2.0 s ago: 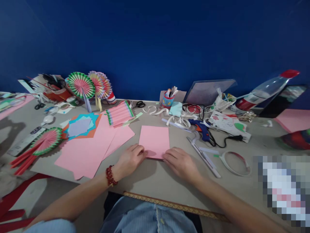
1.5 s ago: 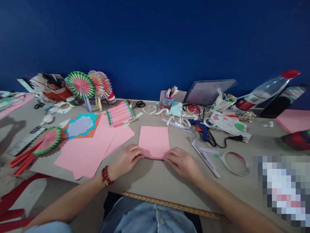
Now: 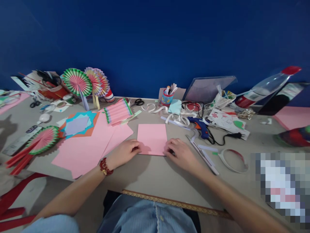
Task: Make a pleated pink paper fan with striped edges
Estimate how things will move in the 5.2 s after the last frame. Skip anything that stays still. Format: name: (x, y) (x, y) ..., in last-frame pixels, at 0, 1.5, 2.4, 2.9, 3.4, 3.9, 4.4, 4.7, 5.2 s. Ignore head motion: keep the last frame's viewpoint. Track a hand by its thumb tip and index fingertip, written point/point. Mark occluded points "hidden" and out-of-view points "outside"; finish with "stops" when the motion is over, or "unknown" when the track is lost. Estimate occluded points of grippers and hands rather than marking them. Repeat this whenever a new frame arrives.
pink paper sheet with striped edges: (152, 139) (152, 139) (152, 139) (152, 139) (152, 139) (152, 139) (151, 139) (152, 139) (151, 133)
left hand: (141, 149)/(140, 152) (140, 150)/(138, 153) (140, 150)/(138, 152) (139, 150)/(139, 152) (139, 154)/(152, 153) (132, 163)/(143, 154) (131, 161)/(138, 154) (126, 152)/(130, 152) (143, 149)/(147, 151)
right hand: (165, 150)/(167, 152) (166, 150)/(167, 151) (166, 152)/(168, 152) (166, 152)/(166, 151) (164, 157)/(157, 155) (182, 158)/(168, 154) (165, 156)/(161, 152) (158, 154)/(155, 154) (157, 162)/(153, 153)

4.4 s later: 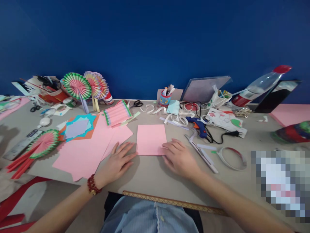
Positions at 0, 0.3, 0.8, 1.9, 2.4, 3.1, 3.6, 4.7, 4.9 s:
pink paper sheet with striped edges: (151, 140) (152, 139) (150, 133) (153, 139) stops
left hand: (131, 162)/(139, 155) (126, 153)/(130, 153) (143, 149)/(147, 151) (142, 150)/(142, 151) (141, 145)/(140, 149) stops
right hand: (165, 156)/(161, 152) (158, 154)/(155, 154) (157, 162)/(153, 153) (168, 153)/(167, 155) (166, 147)/(168, 150) stops

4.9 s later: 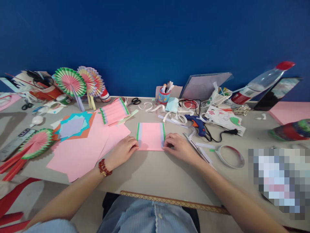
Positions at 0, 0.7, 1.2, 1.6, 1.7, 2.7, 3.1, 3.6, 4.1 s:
left hand: (139, 146)/(137, 150) (138, 147)/(137, 150) (139, 147)/(137, 150) (134, 148)/(141, 142) (133, 149)/(145, 145) (130, 157)/(137, 150) (133, 159)/(138, 155) (142, 146)/(151, 136) (147, 149)/(149, 148)
right hand: (164, 147)/(166, 148) (164, 147)/(166, 148) (165, 147)/(167, 148) (166, 148)/(160, 147) (167, 148)/(159, 148) (165, 150)/(159, 143) (154, 150)/(153, 149) (159, 158)/(157, 156) (163, 152)/(160, 152)

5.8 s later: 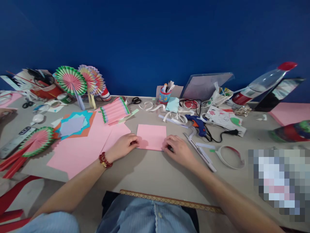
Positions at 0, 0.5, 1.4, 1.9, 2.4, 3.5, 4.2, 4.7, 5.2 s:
pink paper sheet with striped edges: (151, 137) (151, 137) (151, 138) (151, 137) (152, 137) (151, 138) (148, 136) (162, 141) (155, 137)
left hand: (140, 144)/(137, 146) (140, 144)/(138, 146) (139, 144)/(138, 146) (140, 143)/(138, 146) (137, 148)/(151, 145) (129, 156)/(138, 146) (146, 158)/(148, 148) (147, 149)/(156, 143) (145, 143)/(149, 141)
right hand: (165, 147)/(165, 148) (166, 147)/(165, 149) (165, 148)/(165, 149) (165, 148)/(165, 149) (166, 149)/(157, 146) (167, 155)/(164, 151) (152, 155)/(154, 154) (156, 158)/(160, 152) (171, 148)/(164, 146)

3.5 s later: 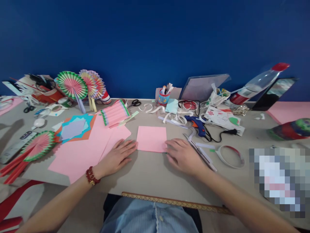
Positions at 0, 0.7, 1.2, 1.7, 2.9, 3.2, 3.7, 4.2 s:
pink paper sheet with striped edges: (152, 139) (149, 138) (162, 142) (155, 138) (153, 141) stops
left hand: (131, 158)/(138, 147) (147, 159)/(148, 149) (148, 151)/(156, 144) (145, 145)/(150, 143) (140, 147)/(139, 151) stops
right hand: (168, 156)/(165, 152) (153, 156)/(154, 156) (157, 159)/(161, 153) (172, 148)/(164, 147) (165, 149)/(168, 150) stops

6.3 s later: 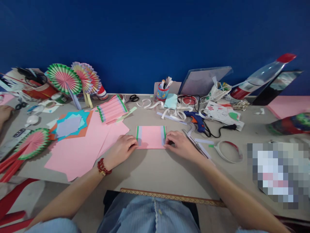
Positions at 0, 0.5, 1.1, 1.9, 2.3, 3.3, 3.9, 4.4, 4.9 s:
left hand: (138, 145)/(137, 148) (135, 147)/(146, 144) (142, 151)/(153, 148) (138, 167)/(143, 148) (130, 155)/(136, 150) (147, 147)/(151, 143) (142, 148)/(144, 148) (142, 144)/(142, 146) (142, 141)/(141, 143)
right hand: (165, 145)/(167, 145) (166, 145)/(164, 144) (161, 152)/(157, 149) (167, 150)/(163, 145) (157, 147)/(156, 146) (163, 151)/(161, 150) (167, 151)/(163, 150) (167, 146)/(165, 146) (167, 143)/(165, 145)

